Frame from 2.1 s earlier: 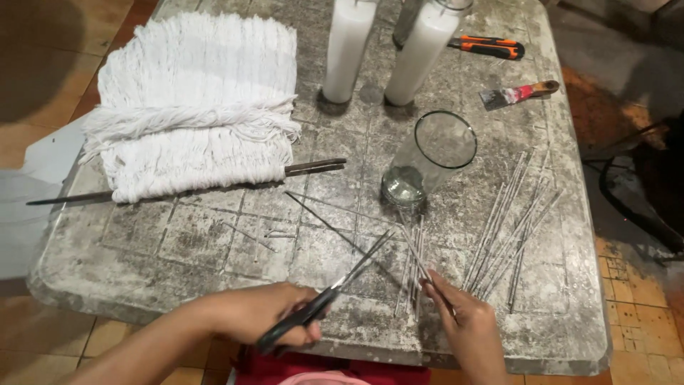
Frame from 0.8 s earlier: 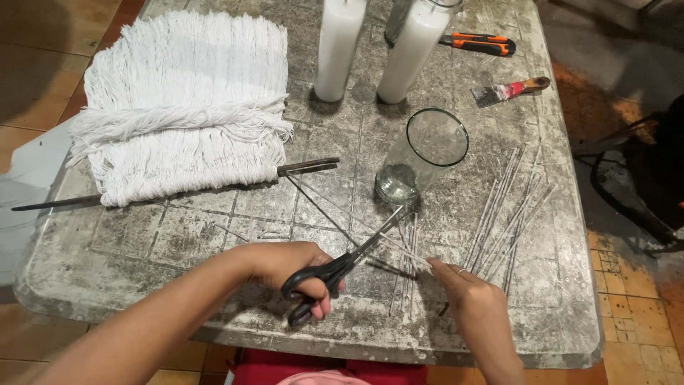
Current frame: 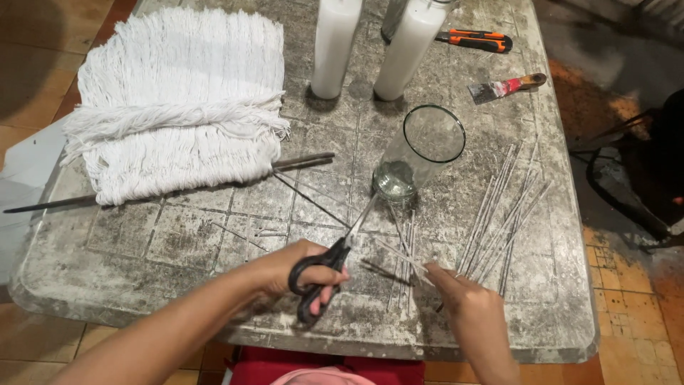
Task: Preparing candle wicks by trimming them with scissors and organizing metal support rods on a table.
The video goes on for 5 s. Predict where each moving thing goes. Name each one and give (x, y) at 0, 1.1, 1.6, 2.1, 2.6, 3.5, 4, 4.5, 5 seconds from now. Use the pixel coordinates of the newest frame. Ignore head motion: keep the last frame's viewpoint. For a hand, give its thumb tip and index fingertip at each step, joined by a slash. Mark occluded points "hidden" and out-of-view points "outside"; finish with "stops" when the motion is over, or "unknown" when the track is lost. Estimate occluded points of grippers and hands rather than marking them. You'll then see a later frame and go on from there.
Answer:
black-handled scissors: (340, 252) (316, 269) (316, 269) (316, 269) (316, 269) (316, 269) (316, 269) (316, 269) (324, 267)
short waxed guide wick: (406, 260) (385, 289) (378, 285) (379, 278) (385, 276) (376, 299) (379, 302) (385, 296) (399, 252)
long waxed wick: (390, 249) (383, 279) (378, 247) (382, 256) (390, 241) (365, 279) (369, 279) (375, 272) (394, 226)
left hand: (346, 280)/(339, 291) (367, 241)/(379, 250) (382, 249)/(390, 238) (386, 252)/(386, 240) (387, 325)/(387, 248) (351, 234)/(329, 239) (348, 259)/(348, 253) (349, 229)/(335, 240) (293, 300)/(297, 265)
right hand: (439, 280)/(430, 265) (406, 288)/(392, 283) (381, 291)/(373, 280) (375, 294)/(363, 278) (382, 288)/(372, 283) (384, 332)/(366, 324) (385, 332)/(373, 346) (391, 323)/(372, 315) (403, 283)/(397, 266)

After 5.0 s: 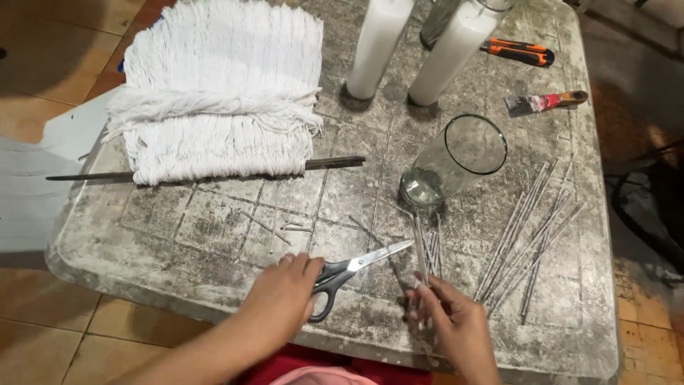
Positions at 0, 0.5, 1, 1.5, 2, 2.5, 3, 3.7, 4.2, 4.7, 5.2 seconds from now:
black-handled scissors: (344, 269) (324, 263) (350, 261) (359, 267) (363, 251) (361, 251) (346, 261) (346, 250) stops
short waxed guide wick: (421, 262) (436, 244) (447, 230) (443, 231) (424, 238) (417, 239) (407, 240) (439, 257) (453, 274) (469, 282) (473, 306)
long waxed wick: (418, 235) (429, 222) (442, 211) (437, 216) (413, 226) (406, 231) (393, 237) (440, 243) (458, 262) (478, 273) (443, 279)
left hand: (310, 299)/(317, 265) (302, 298)/(308, 263) (342, 305)/(346, 289) (354, 316)/(368, 290) (360, 288)/(377, 266) (358, 292)/(375, 265) (347, 295)/(359, 288) (336, 285)/(340, 252) (458, 271)/(454, 267) (485, 345)/(483, 246) (446, 265)/(445, 276)
right hand: (423, 295)/(418, 276) (441, 272)/(443, 249) (454, 266)/(456, 240) (453, 263)/(452, 239) (446, 262)/(436, 242) (444, 256)/(432, 240) (448, 248)/(420, 235) (437, 280)/(425, 264) (443, 298)/(433, 289) (461, 303)/(449, 286) (469, 306)/(449, 296)

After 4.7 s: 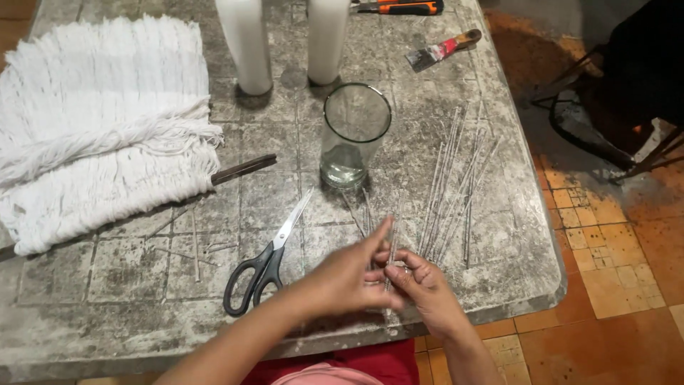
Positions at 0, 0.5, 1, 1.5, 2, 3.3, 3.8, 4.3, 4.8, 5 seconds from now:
short waxed guide wick: (392, 248) (404, 269) (479, 264) (534, 247) (486, 252) (424, 257) (426, 257) (384, 295) stops
long waxed wick: (393, 237) (365, 253) hidden hidden hidden hidden hidden hidden hidden hidden
long waxed wick: hidden hidden (438, 191) (442, 188) (437, 182) (443, 193) (435, 194) (365, 273) (364, 280) (365, 279)
left hand: (405, 308)/(392, 210) (364, 239)/(366, 250) (368, 246)/(360, 211) (414, 217)/(429, 202) (425, 218)/(423, 198) (421, 311)/(437, 229) (403, 334)/(421, 225) (351, 250)/(342, 250) (346, 264)/(352, 252) (346, 261)/(347, 254)
right hand: (387, 272)/(377, 257) (400, 270)/(382, 266) (492, 253)/(475, 249) (514, 262)/(500, 258) (473, 261)/(461, 248) (419, 268)/(411, 263) (414, 293)/(400, 283) (397, 329)/(379, 327) stops

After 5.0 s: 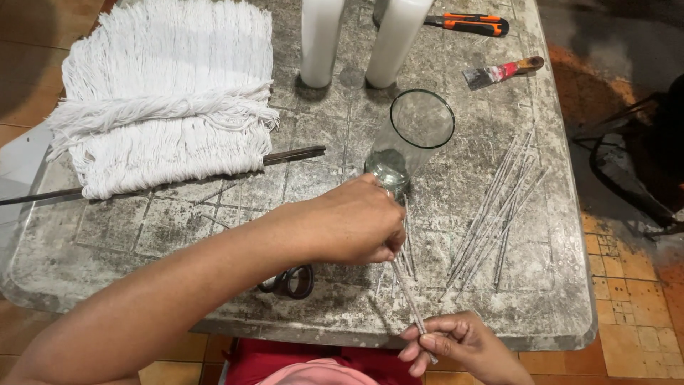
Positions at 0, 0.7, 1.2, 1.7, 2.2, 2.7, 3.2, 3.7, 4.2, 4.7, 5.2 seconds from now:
black-handled scissors: (290, 278) (290, 278) (302, 242) (281, 276) (278, 253) (279, 252) (276, 248) (302, 241) stops
short waxed guide wick: (413, 306) (385, 275) (402, 246) (387, 219) (356, 230) (355, 225) (350, 229) (407, 252) (422, 277) (510, 295) (591, 297)
long waxed wick: (404, 283) (377, 251) (392, 209) (367, 188) (328, 218) (330, 221) (336, 227) (406, 234) (414, 246) (401, 241) hidden
left hand: (387, 262)/(388, 256) (365, 229)/(365, 229) (291, 274)/(300, 226) (288, 325)/(310, 302) (284, 290)/(309, 275) (281, 295)/(309, 278) (284, 275)/(297, 277) (298, 275)/(288, 247) (409, 239)/(412, 247) (390, 234)/(394, 213) (481, 249)/(503, 247)
right hand: (422, 340)/(403, 337) (388, 307)/(376, 299) (406, 275)/(404, 260) (392, 242)/(394, 222) (387, 250)/(375, 230) (397, 239)/(376, 226) (396, 237)/(374, 225) (402, 279)/(395, 276) (433, 278)/(418, 271) (516, 286)/(505, 275) (564, 308)/(552, 297)

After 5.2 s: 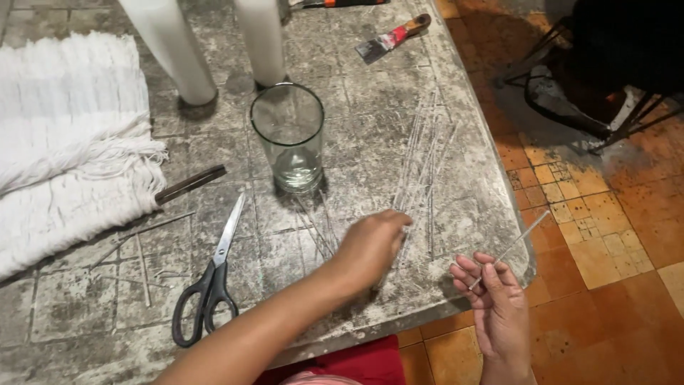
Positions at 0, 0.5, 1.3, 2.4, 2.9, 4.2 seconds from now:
short waxed guide wick: (510, 249) (516, 254) (396, 271) (379, 268) (388, 262) (323, 312)
long waxed wick: hidden (428, 192) (398, 200) (384, 203) (399, 202) (301, 293)
left hand: (392, 235)/(414, 226) (405, 225)/(425, 223) (398, 260)/(401, 250) (373, 257)/(374, 248) (384, 309)/(391, 238) (275, 277)/(271, 275)
right hand: (488, 267)/(479, 258) (495, 270)/(486, 262) (396, 278)/(384, 271) (373, 274)/(360, 267) (382, 271)/(372, 264) (333, 340)/(317, 338)

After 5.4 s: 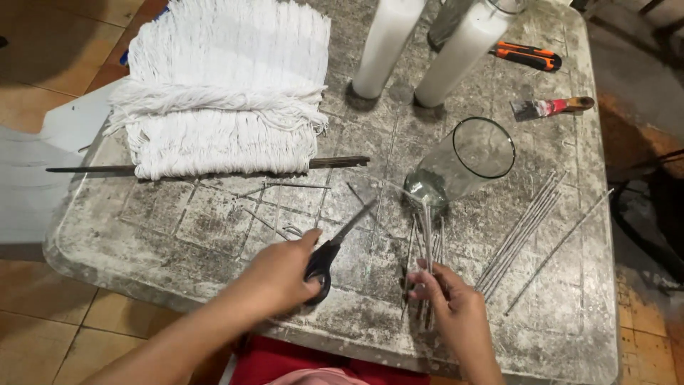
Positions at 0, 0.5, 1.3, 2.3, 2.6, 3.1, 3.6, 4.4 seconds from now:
black-handled scissors: (329, 249) (338, 270) (343, 249) (362, 234) stops
short waxed guide wick: (429, 248) (416, 242) (398, 241) (437, 269) (451, 274) (445, 275) (435, 303) (471, 316)
long waxed wick: (424, 205) (402, 201) (371, 222) (442, 256) (457, 262) (449, 265) (443, 287) (439, 270)
left hand: (312, 290)/(320, 236) (337, 315)/(348, 302) (336, 286)/(352, 275) (376, 270)/(379, 255) (436, 346)/(427, 295) (437, 343)/(427, 288) (449, 288)/(452, 277) (441, 271)/(453, 262)
right hand: (424, 279)/(419, 263) (416, 265)/(412, 250) (428, 261)/(417, 249) (430, 293)/(414, 280) (443, 298)/(430, 282) (432, 315)/(419, 305) (426, 329)/(409, 310) (469, 318)/(454, 299)

